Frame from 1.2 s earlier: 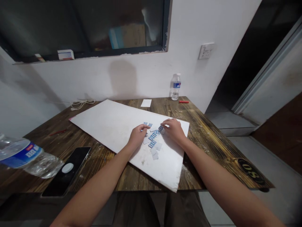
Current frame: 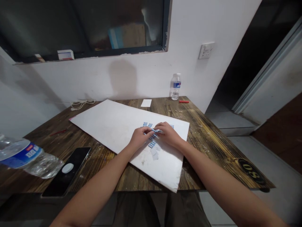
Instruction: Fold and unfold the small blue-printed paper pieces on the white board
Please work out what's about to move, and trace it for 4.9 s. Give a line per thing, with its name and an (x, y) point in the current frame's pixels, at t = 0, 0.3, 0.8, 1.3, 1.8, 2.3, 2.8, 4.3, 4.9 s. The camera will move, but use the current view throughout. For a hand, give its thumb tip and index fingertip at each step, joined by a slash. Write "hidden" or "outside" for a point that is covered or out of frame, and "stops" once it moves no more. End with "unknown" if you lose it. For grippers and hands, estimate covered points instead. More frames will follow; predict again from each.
left hand: (153, 132)/(154, 133) (153, 131)/(153, 131) (152, 130)/(152, 131) (150, 128)/(151, 130) (150, 128)/(151, 131) (149, 127)/(150, 130) (151, 129)/(152, 130) (152, 131)/(153, 130) (152, 132)/(153, 130)
right hand: (156, 133)/(152, 131) (154, 139)/(151, 135) (154, 139)/(151, 135) (154, 140)/(152, 136) (154, 141)/(154, 136) (153, 136)/(156, 136) (155, 129)/(157, 131) stops

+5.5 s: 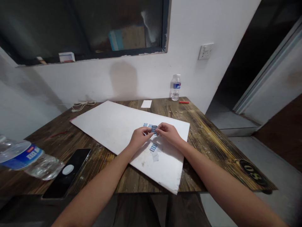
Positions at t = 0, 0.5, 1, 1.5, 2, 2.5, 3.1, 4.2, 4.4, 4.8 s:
blue-printed paper piece: (153, 148) (153, 148) (153, 148) (153, 148) (153, 148) (153, 148) (153, 148) (153, 147) (154, 147) (154, 140)
right hand: (156, 130)/(158, 131) (156, 130)/(157, 131) (155, 130)/(157, 131) (155, 129)/(157, 130) (156, 128)/(158, 130) (156, 126)/(157, 130) (155, 128)/(156, 130) (154, 153)/(150, 148) (154, 153)/(151, 147) (152, 143)/(155, 141)

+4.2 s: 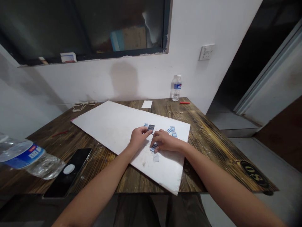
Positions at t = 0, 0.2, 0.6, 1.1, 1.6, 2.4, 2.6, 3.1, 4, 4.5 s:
blue-printed paper piece: (154, 148) (154, 147) (155, 140) (156, 128) hidden hidden hidden hidden hidden hidden
right hand: (154, 153)/(151, 148) (155, 153)/(152, 147) (152, 143)/(156, 141) (156, 129)/(159, 130) (156, 128)/(160, 129) (158, 125)/(161, 128) (162, 126)/(162, 126) (159, 136)/(159, 134) (160, 134)/(159, 134) (158, 129)/(161, 133)

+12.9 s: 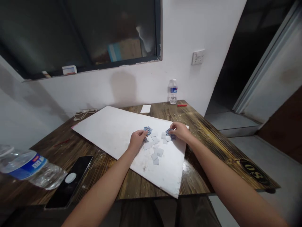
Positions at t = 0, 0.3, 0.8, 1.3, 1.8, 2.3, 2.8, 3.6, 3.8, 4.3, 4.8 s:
small stack of blue-printed paper pieces: (148, 131) (150, 132) (154, 136) (153, 134) (153, 133) (155, 134) (154, 134) (148, 131) (149, 131) (153, 134) (155, 135)
blue-printed paper piece: (169, 131) (164, 129) (157, 138) hidden hidden hidden hidden hidden hidden hidden hidden
blue-printed paper piece: (173, 137) (173, 137) hidden hidden hidden hidden hidden (172, 137) (172, 136) (156, 136) hidden
left hand: (148, 131)/(148, 135) (150, 134)/(150, 138) (152, 135)/(152, 140) (153, 137)/(152, 140) (152, 135)/(152, 138) (154, 138)/(154, 139) (151, 136)/(155, 134) (147, 133)/(148, 130) (147, 133)/(148, 130) (151, 136)/(152, 134) (153, 138)/(154, 136)
right hand: (170, 132)/(171, 129) (164, 129)/(165, 129) (155, 137)/(157, 138) (156, 135)/(157, 136) (155, 135)/(158, 136) (155, 135)/(157, 131) (156, 137)/(151, 133) (171, 138)/(171, 133) (172, 141)/(173, 136) (157, 136)/(159, 136) (156, 137)/(160, 136)

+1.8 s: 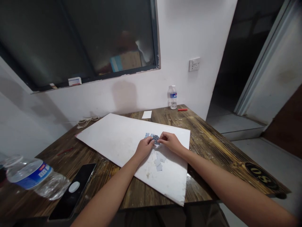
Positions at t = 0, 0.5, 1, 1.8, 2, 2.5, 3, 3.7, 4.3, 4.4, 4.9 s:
blue-printed paper piece: hidden hidden hidden (175, 142) (175, 141) (158, 142) hidden hidden hidden hidden hidden
left hand: (154, 140)/(155, 144) (157, 143)/(157, 145) (154, 141)/(157, 139) (150, 138)/(151, 135) (149, 139)/(151, 136) (154, 141)/(155, 139) (156, 143)/(157, 141) (146, 141)/(142, 136) (144, 142)/(147, 138) (144, 143)/(147, 139) (146, 146)/(147, 140)
right hand: (158, 140)/(161, 141) (158, 140)/(160, 136) (159, 143)/(154, 138) (174, 142)/(173, 138) (175, 146)/(176, 141) (160, 141)/(162, 141) (159, 142)/(163, 142) (162, 137)/(163, 137) stops

